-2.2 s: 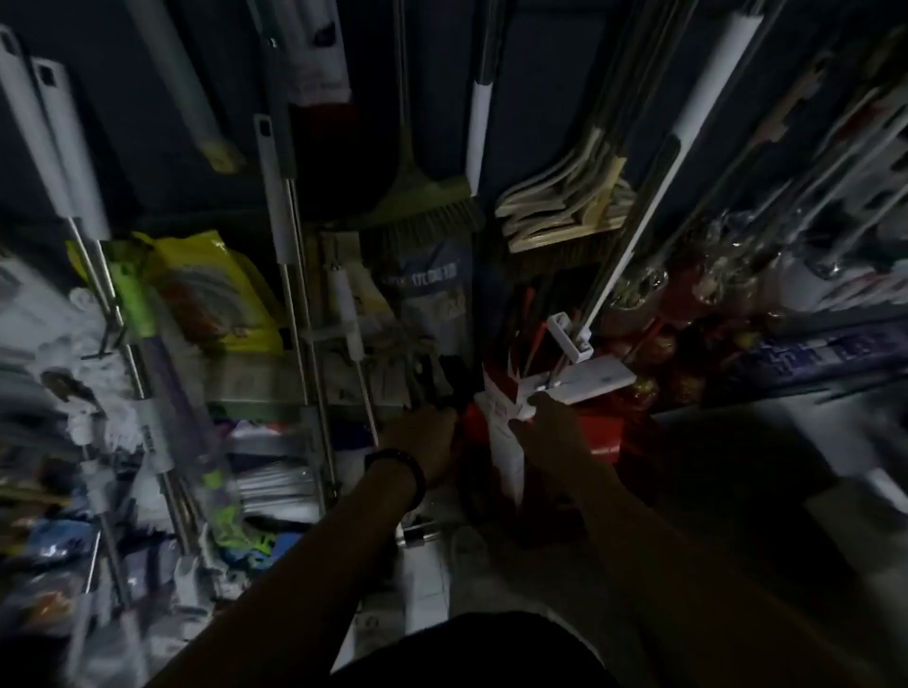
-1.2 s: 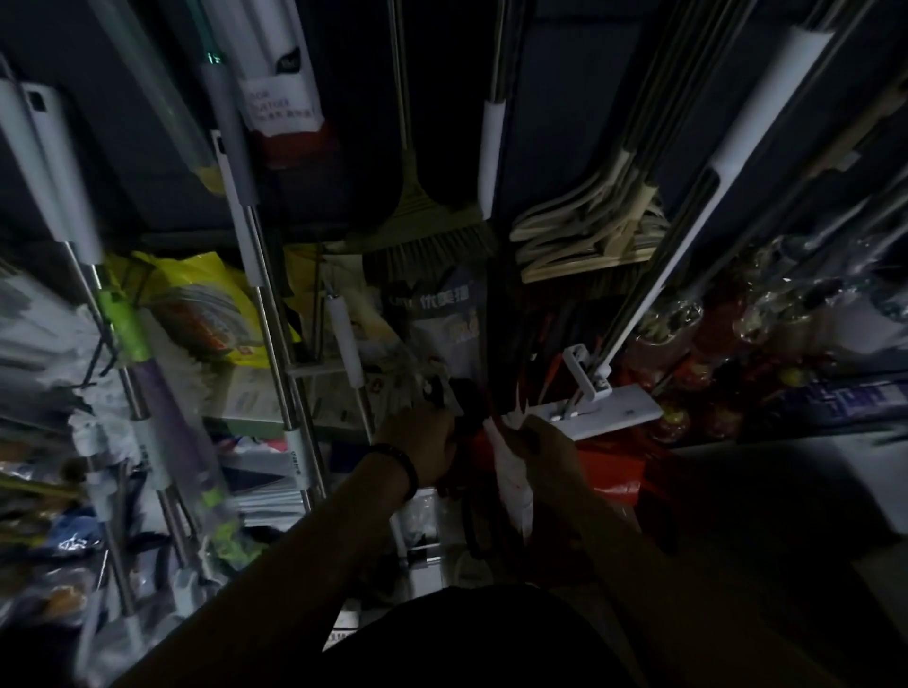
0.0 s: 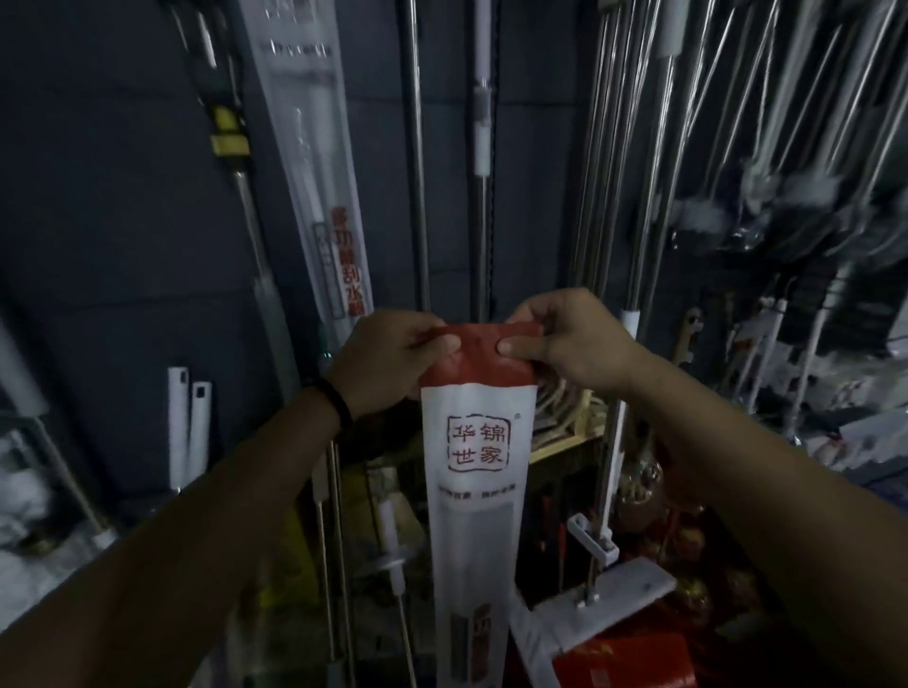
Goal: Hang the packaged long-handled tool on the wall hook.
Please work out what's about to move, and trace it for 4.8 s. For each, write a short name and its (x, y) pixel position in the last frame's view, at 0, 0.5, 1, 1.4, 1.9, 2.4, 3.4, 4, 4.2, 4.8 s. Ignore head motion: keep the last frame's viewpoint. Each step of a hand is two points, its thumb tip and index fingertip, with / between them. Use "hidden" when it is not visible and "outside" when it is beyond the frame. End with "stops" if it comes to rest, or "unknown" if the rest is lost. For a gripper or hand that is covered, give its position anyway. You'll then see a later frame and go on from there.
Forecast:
red and white packaged long-handled tool: (475, 553) (417, 348) (357, 166) (309, 144) (324, 162) (328, 164) (400, 353) stops
red and white packaged long-handled tool: (532, 645) (532, 645) (532, 645) (532, 645) (532, 645) (532, 645) (532, 645) (523, 673) outside outside
left hand: (453, 336)/(456, 348) (356, 87)/(359, 113) outside outside outside outside (477, 430)/(470, 418) (500, 598)/(486, 607) (498, 593)/(479, 585) (487, 594)/(481, 589)
right hand: (503, 347)/(508, 344) (423, 99)/(419, 101) outside outside outside outside (501, 421)/(508, 423) (534, 593)/(539, 562) (501, 583)/(495, 560) (542, 569)/(528, 567)

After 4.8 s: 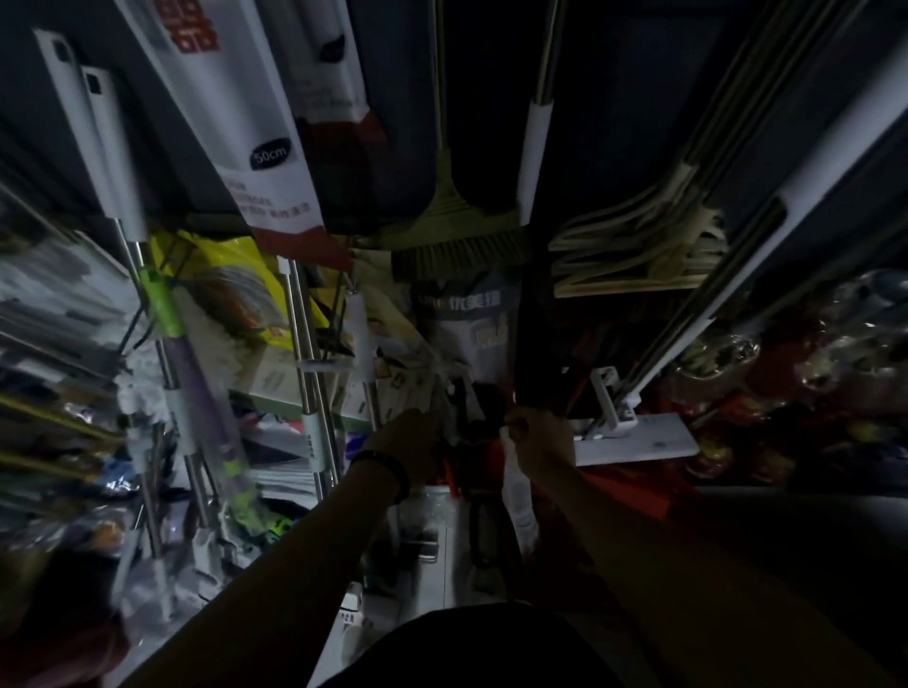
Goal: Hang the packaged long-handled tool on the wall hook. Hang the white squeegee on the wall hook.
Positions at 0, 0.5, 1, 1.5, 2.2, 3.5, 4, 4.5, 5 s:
red and white packaged long-handled tool: (518, 489) (505, 494) (392, 517) (134, 390) outside outside (285, 128) stops
left hand: (435, 437)/(436, 426) (464, 420)/(468, 352) (354, 262)/(362, 278) unknown
right hand: (521, 425)/(508, 416) (543, 410)/(542, 399) (464, 280)/(445, 309) unknown

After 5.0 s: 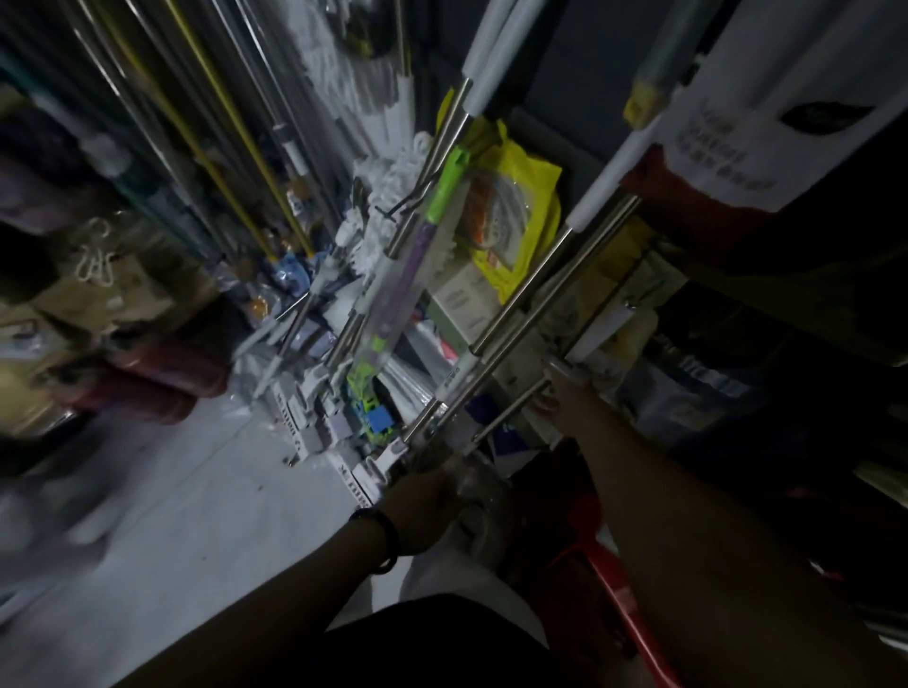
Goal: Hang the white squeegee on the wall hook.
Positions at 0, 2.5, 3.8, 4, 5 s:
white squeegee with black-banded head: (546, 380) (370, 615) hidden hidden hidden
left hand: (462, 499)/(455, 495) (380, 651)/(389, 648) unknown
right hand: (550, 372)/(545, 376) (347, 624)/(372, 641) unknown

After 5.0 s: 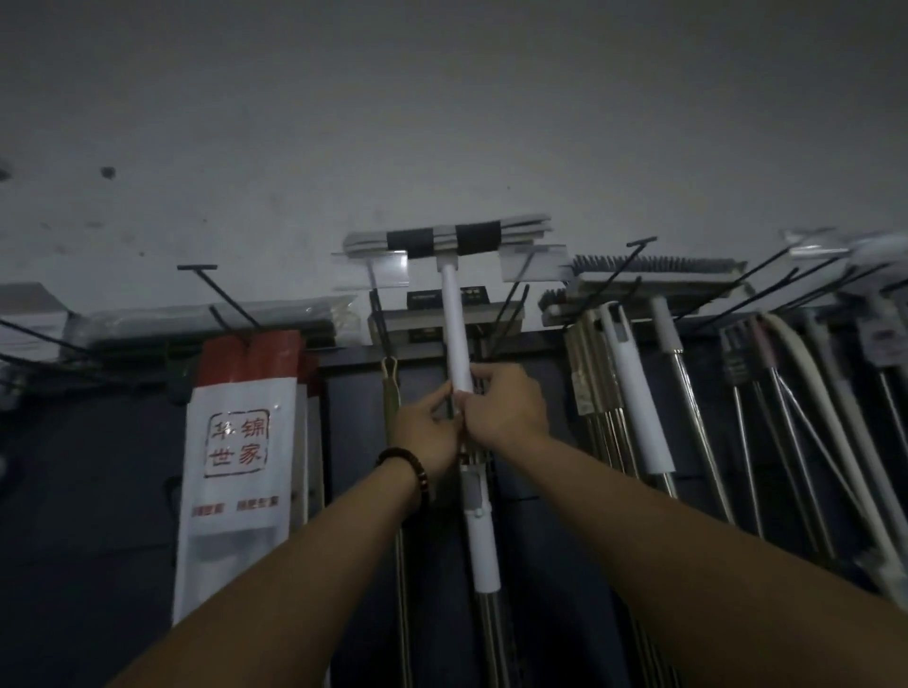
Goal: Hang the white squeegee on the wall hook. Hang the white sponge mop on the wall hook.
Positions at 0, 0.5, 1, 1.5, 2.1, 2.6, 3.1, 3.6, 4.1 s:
white squeegee with black-banded head: (471, 461) (477, 505) (488, 545) (488, 545) (488, 545) hidden hidden hidden hidden
left hand: (465, 404)/(463, 376) (480, 480)/(468, 439) (415, 596)/(428, 593) outside unknown
right hand: (459, 387)/(469, 361) (476, 438)/(482, 416) (435, 558)/(444, 521) outside unknown

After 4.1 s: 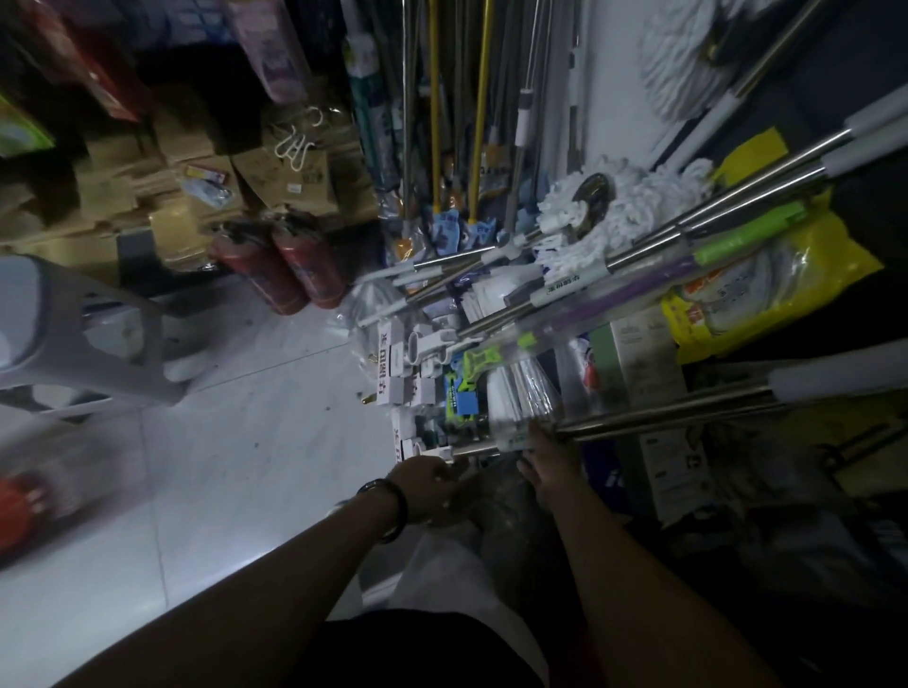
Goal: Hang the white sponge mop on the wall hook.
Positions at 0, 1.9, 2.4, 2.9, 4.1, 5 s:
white sponge mop with boxed head: (567, 430) (305, 511) (308, 587) (151, 563) hidden hidden
left hand: (458, 482)/(450, 490) (359, 424)/(391, 444) (293, 399)/(328, 412) (301, 355)/(329, 341) unknown
right hand: (526, 422)/(526, 435) (366, 442)/(378, 439) (351, 477)/(406, 502) (260, 340)/(309, 321) unknown

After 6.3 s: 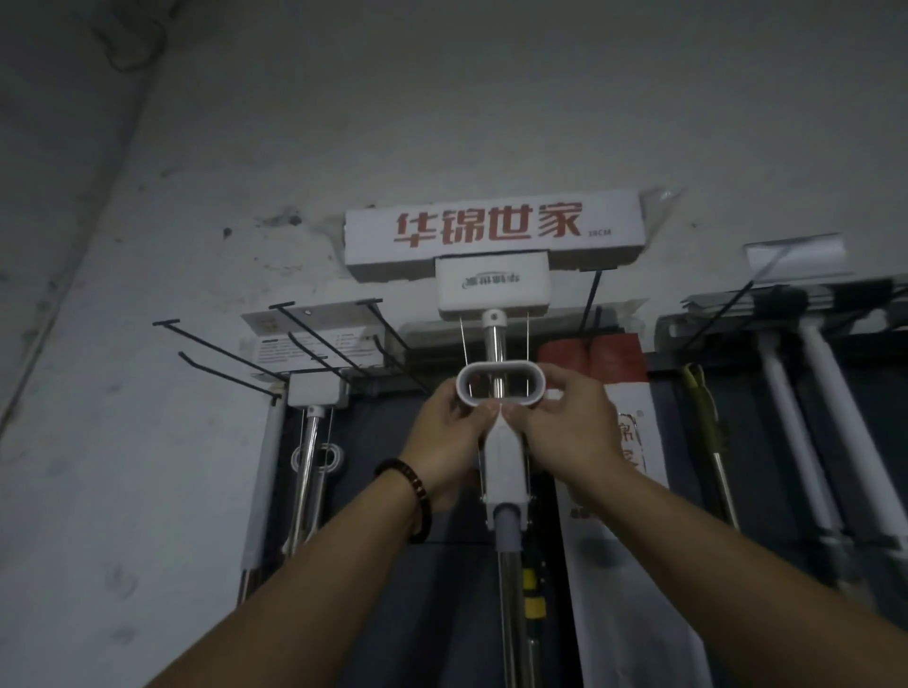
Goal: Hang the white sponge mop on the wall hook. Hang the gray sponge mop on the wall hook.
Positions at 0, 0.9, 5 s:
white sponge mop with boxed head: (508, 546) (532, 583) hidden
left hand: (498, 402)/(497, 385) (523, 464)/(523, 439) unknown
right hand: (504, 405)/(506, 378) (527, 460)/(539, 411) unknown

